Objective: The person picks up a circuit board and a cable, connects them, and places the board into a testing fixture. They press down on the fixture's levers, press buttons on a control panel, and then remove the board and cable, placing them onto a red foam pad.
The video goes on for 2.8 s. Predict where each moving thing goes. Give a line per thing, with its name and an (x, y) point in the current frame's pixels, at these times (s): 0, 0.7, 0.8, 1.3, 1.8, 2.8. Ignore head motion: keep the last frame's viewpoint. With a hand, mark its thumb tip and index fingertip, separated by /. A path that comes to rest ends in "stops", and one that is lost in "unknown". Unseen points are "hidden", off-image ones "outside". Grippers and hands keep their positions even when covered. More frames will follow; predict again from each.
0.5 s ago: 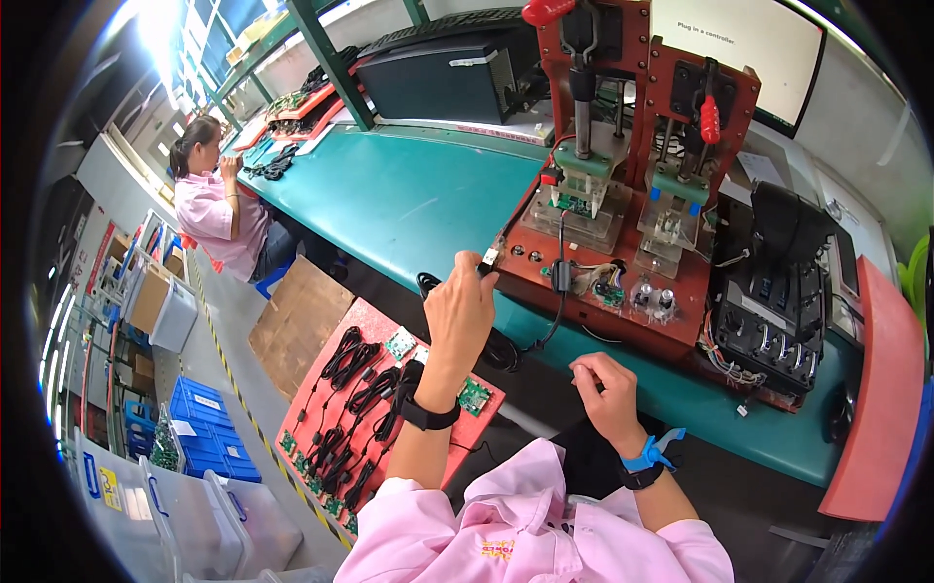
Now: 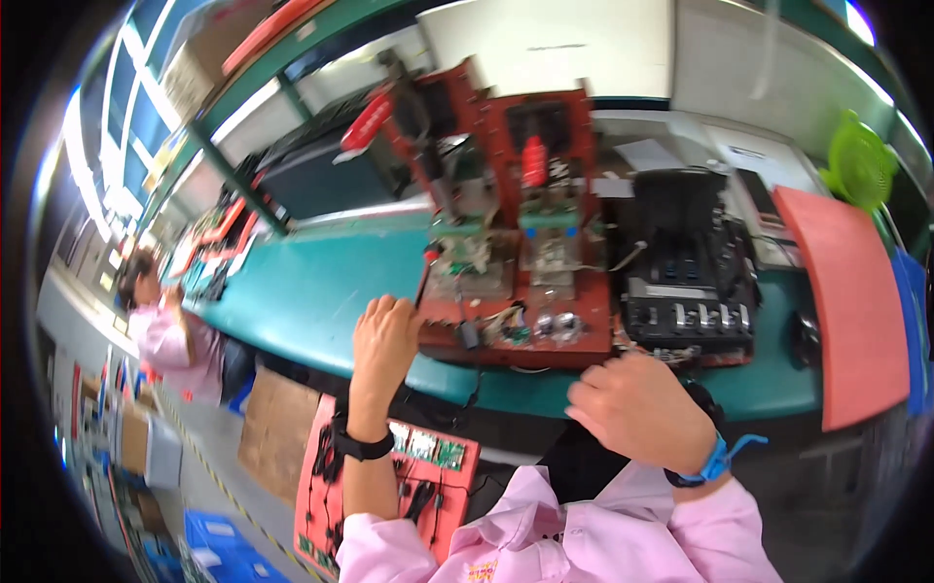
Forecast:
left hand: (415, 317)/(411, 311) (429, 328)/(431, 305) (426, 330)/(428, 309) (418, 317)/(408, 319) (408, 309)/(393, 326) (427, 339)/(437, 322)
right hand: (580, 417)/(590, 406) (431, 312)/(438, 308) (428, 316)/(436, 313) (430, 317)/(437, 313) (429, 323)/(438, 318) (448, 354)/(451, 336)

